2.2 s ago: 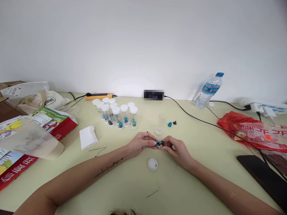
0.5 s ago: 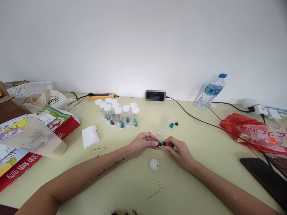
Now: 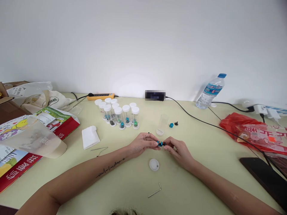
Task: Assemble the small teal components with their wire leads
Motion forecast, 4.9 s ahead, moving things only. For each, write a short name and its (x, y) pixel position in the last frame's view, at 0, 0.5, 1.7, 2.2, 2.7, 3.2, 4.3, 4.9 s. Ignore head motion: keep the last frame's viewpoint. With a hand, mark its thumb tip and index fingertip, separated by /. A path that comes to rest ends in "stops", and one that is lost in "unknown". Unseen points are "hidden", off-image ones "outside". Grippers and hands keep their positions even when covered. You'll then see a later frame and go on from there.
right hand: (165, 145)/(165, 147) (164, 145)/(166, 149) (164, 144)/(165, 150) (173, 140)/(167, 144) (166, 146)/(165, 147) stops

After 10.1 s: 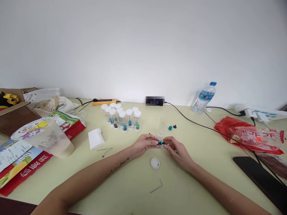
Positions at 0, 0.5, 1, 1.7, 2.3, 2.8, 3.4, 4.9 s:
right hand: (166, 145)/(164, 143) (166, 144)/(164, 145) (166, 145)/(163, 145) (166, 144)/(163, 144) (167, 143)/(163, 143) (172, 141)/(165, 140) (169, 146)/(164, 142) (166, 147)/(164, 145)

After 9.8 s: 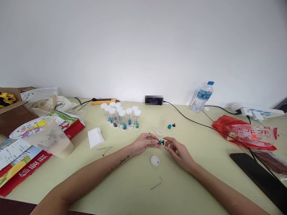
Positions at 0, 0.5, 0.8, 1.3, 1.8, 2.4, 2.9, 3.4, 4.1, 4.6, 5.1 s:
right hand: (167, 146)/(163, 140) (168, 146)/(163, 140) (168, 146)/(163, 139) (168, 147)/(163, 140) (168, 147)/(163, 140) (164, 138)/(165, 148) (165, 139)/(165, 148) (163, 141)/(162, 141) (163, 141)/(162, 140) (164, 142)/(162, 140) (165, 139)/(163, 144)

